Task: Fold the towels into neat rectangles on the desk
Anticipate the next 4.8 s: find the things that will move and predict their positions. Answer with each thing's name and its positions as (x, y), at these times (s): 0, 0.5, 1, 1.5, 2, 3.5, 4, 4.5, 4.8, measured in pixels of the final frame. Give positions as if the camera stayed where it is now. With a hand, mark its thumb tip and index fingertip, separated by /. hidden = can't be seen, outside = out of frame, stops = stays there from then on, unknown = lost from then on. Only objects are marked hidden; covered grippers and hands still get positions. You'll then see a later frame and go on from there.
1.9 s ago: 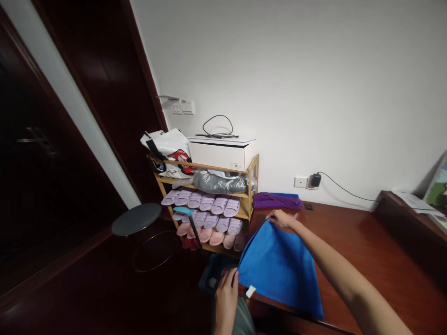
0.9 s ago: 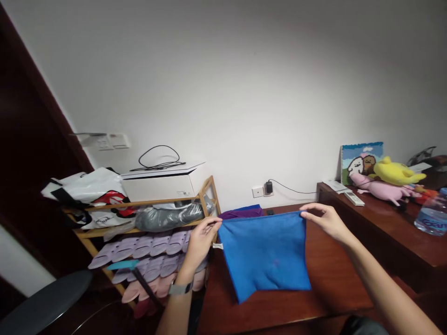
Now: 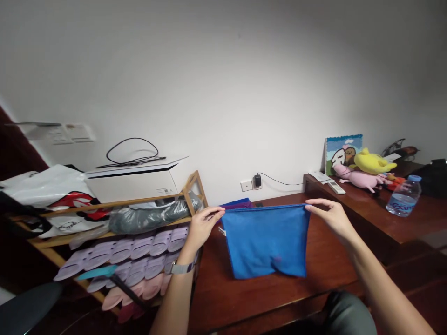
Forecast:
light blue square towel: (267, 241) (271, 238) (271, 269) (268, 268) (266, 269) (270, 269) stops
left hand: (224, 211)/(224, 211) (222, 216)/(219, 216) (242, 226)/(244, 227) (257, 252)/(256, 242) (253, 263)/(252, 261) (272, 241)/(269, 233) (242, 245)/(238, 237) (273, 245)/(271, 236) (280, 248)/(276, 239)
right hand: (305, 206)/(304, 202) (318, 203)/(317, 199) (279, 218)/(277, 217) (275, 261)/(279, 248) (283, 248)/(284, 236) (285, 241)/(284, 231) stops

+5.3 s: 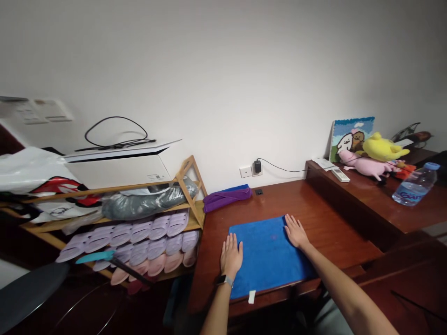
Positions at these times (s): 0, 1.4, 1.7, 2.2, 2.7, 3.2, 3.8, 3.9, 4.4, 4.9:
left hand: (241, 243)/(235, 233) (247, 270)/(239, 254) (246, 271)/(239, 255) (271, 244)/(267, 230) (248, 233)/(243, 224) (238, 234)/(233, 224) (282, 242)/(280, 229) (293, 245)/(289, 232) (252, 244)/(244, 233) unknown
right hand: (287, 227)/(285, 217) (292, 248)/(290, 236) (282, 226)/(282, 217) (281, 224)/(281, 215) (282, 225)/(281, 216) (283, 231)/(283, 221) (290, 245)/(287, 233) (291, 246)/(287, 234) (288, 244)/(287, 233) (281, 224)/(281, 215)

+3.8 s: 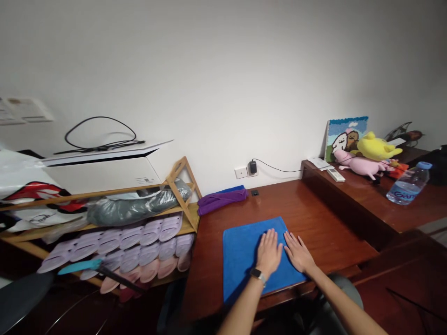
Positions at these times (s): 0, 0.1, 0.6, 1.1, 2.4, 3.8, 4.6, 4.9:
left hand: (278, 245)/(276, 231) (289, 248)/(285, 235) (248, 247)/(240, 236) unknown
right hand: (286, 248)/(283, 235) (287, 249)/(283, 236) (285, 247)/(283, 235) (277, 226)/(277, 217) (276, 228)/(275, 218) (277, 228)/(278, 219) (282, 240)/(281, 229) (282, 240)/(282, 228)

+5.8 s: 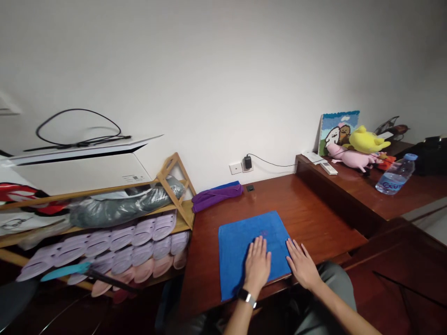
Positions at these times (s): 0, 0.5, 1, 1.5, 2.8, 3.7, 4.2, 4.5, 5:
light blue square towel: (256, 249) (255, 249) (257, 253) (262, 252) (283, 189) (288, 194) stops
purple towel: (217, 196) (217, 196) (217, 196) (217, 196) (217, 196) (214, 199) (210, 184) (248, 183) (257, 223)
left hand: (268, 253)/(266, 239) (238, 271)/(233, 254) unknown
right hand: (286, 258)/(285, 241) (287, 258)/(286, 241) (302, 282)/(292, 267) (323, 256)/(310, 247) (311, 195)/(307, 196) (238, 200)/(235, 196) (225, 174)/(219, 164) (229, 145)/(219, 134) (270, 129)/(255, 123)

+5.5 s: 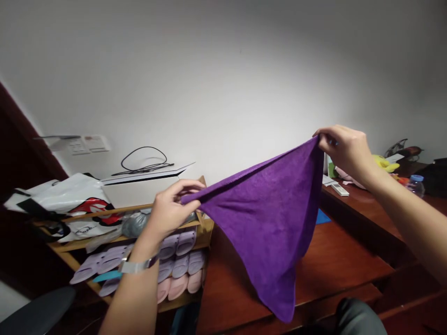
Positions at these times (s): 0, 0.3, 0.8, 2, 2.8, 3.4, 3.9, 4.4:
purple towel: (276, 214) (258, 215) (255, 225) (267, 265) (270, 280) (261, 267) (261, 261) (248, 220)
left hand: (203, 198)/(203, 188) (190, 176)/(187, 174) (181, 167)/(180, 167) unknown
right hand: (316, 138)/(311, 140) (316, 134)/(312, 141) (322, 145)/(317, 143) (339, 285)/(333, 286) (351, 309)/(345, 306) (275, 223)/(275, 225) (277, 228)/(277, 228) (289, 209)/(294, 213)

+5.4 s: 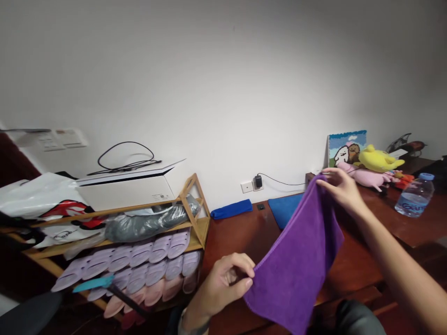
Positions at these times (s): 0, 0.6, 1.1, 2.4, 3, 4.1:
purple towel: (299, 260) (254, 270) (256, 280) (259, 280) (263, 281) (262, 276)
left hand: (250, 283)/(249, 280) (217, 311)/(216, 318) (218, 310)/(221, 305) (236, 244)/(236, 236) (258, 248)/(256, 238) (252, 242)/(251, 234)
right hand: (316, 181)/(320, 172) (262, 255)/(257, 248) (288, 290)/(285, 269) (273, 239)/(274, 229) (273, 245)/(274, 235) (273, 237)/(274, 228)

